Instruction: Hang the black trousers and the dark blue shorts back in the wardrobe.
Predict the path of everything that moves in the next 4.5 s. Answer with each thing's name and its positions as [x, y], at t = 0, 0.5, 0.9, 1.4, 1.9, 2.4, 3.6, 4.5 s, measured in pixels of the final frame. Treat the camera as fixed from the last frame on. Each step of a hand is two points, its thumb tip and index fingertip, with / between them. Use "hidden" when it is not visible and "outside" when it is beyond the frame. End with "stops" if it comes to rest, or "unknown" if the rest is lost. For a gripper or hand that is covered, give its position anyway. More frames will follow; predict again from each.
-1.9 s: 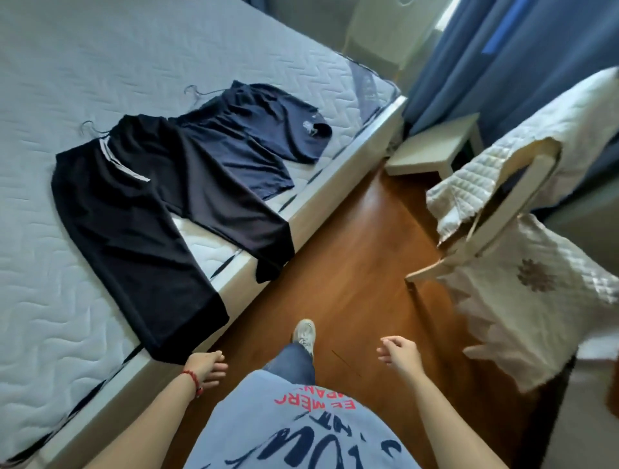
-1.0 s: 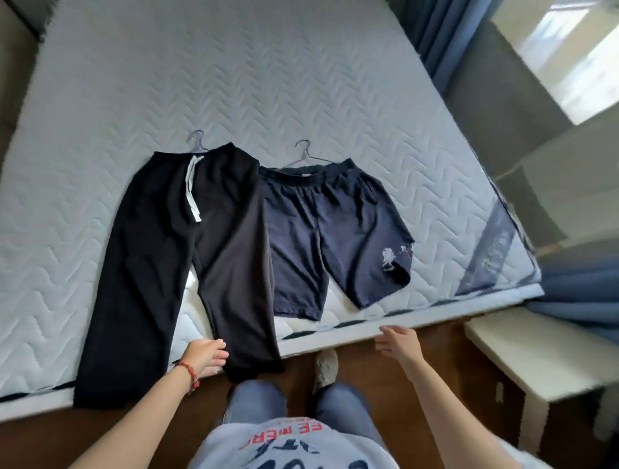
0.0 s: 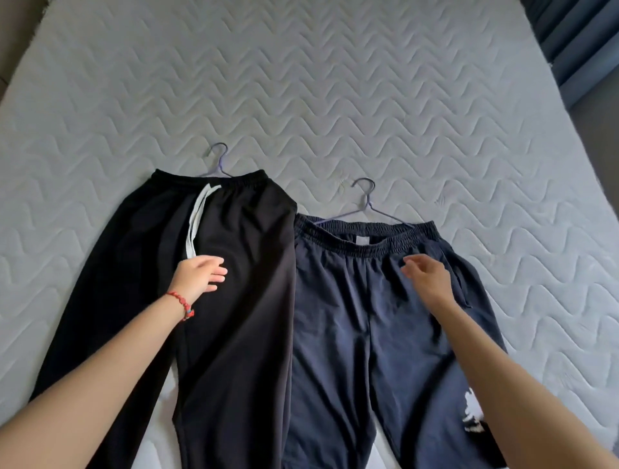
black trousers with white drawstring on a hanger: [208, 314] [213, 288] [220, 282] [219, 284] [211, 301] [79, 401] hidden hidden
dark blue shorts on a hanger: [377, 334] [373, 302] [367, 295] [371, 294] [375, 304] [338, 386] hidden hidden
left hand: [219, 259]/[226, 259] [219, 181]/[221, 180] [233, 174]/[224, 176] [218, 170]/[207, 166] [130, 158]/[119, 148] outside unknown
right hand: [407, 261]/[401, 260] [378, 221]/[380, 210] [377, 217]/[380, 208] [381, 220]/[382, 219] [399, 219]/[392, 225] [321, 250]/[327, 280] unknown

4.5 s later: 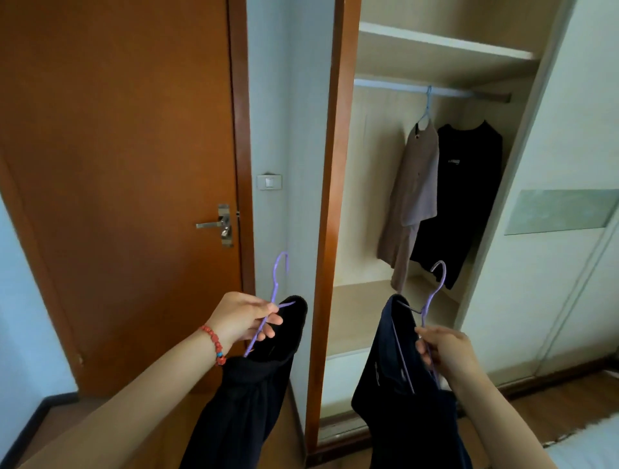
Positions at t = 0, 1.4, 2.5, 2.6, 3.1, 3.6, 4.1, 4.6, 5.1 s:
black trousers with white drawstring on a hanger: [247, 396] [379, 241] [373, 197] [371, 192] [363, 161] [351, 149] [347, 152] [346, 151] [340, 158]
dark blue shorts on a hanger: [406, 406] [451, 277] [433, 203] [430, 196] [412, 164] [395, 150] [386, 158] stops
left hand: [274, 306]/[278, 312] [383, 194]/[385, 194] [371, 153]/[376, 152] [370, 146]/[375, 146] [365, 107]/[369, 109] [354, 93]/[358, 94] [351, 99]/[355, 101] [350, 96]/[350, 97] [348, 97]/[341, 99]
right hand: [418, 329]/[414, 333] [453, 216]/[450, 222] [424, 154]/[421, 155] [419, 147]/[416, 148] [405, 111]/[403, 112] [390, 102]/[390, 102] [386, 112]/[385, 112] [387, 110]/[385, 115] [403, 116]/[404, 117]

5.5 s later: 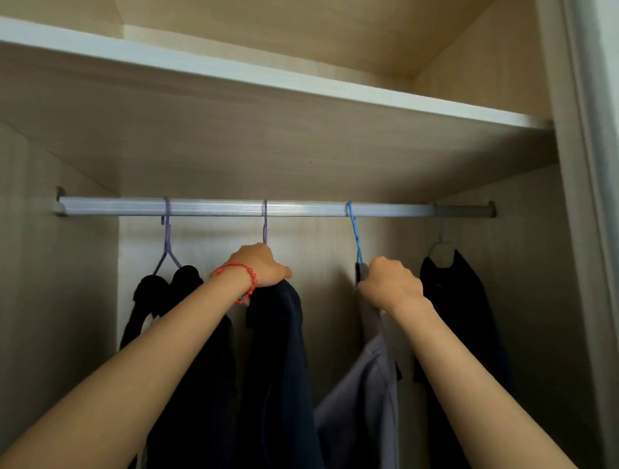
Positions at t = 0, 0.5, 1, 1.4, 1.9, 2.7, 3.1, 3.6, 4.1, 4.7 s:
black trousers with white drawstring on a hanger: [189, 396] [189, 396] [189, 396] [189, 396] [189, 396] [203, 398] [184, 398] [196, 397] [193, 401] [198, 404]
dark blue shorts on a hanger: [276, 382] [299, 366] [313, 375] [318, 378] [318, 380] [313, 396] stops
mauve T-shirt on a blue hanger: [366, 387] [391, 378] [397, 383] [400, 386] [408, 385] [408, 393] [403, 394] [402, 389] [402, 395] [416, 414]
left hand: [289, 273]/[266, 274] [284, 269]/[283, 271] [297, 266]/[296, 269] [296, 268]/[297, 269] [296, 269]/[302, 270] [225, 250]/[201, 244] [186, 271]/[178, 270] [191, 275]/[187, 273] [199, 277]/[197, 274] [206, 275]/[200, 281]
right hand: [367, 274]/[373, 273] [379, 281]/[381, 277] [389, 282]/[388, 277] [382, 280]/[386, 277] [401, 283]/[400, 278] [399, 282]/[406, 289] [400, 282]/[402, 283] [401, 286]/[405, 290] [400, 287]/[405, 294] [442, 272]/[435, 269]

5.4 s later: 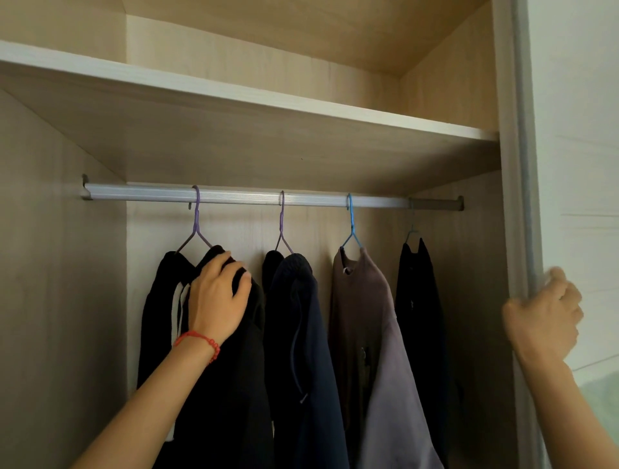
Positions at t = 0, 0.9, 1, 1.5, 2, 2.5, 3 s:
black trousers with white drawstring on a hanger: [218, 387] [202, 415] [202, 415] [202, 415] [202, 415] hidden hidden
white sliding wardrobe door: [573, 232] [499, 270] [484, 285] [220, 337] hidden hidden hidden
left hand: [245, 273]/[240, 263] [120, 277]/[128, 242] [38, 275]/[52, 231] outside outside outside outside
right hand: [517, 305]/[552, 272] [438, 325]/[478, 303] [411, 329]/[455, 306] [240, 361]/[294, 325] outside/[58, 373] outside outside

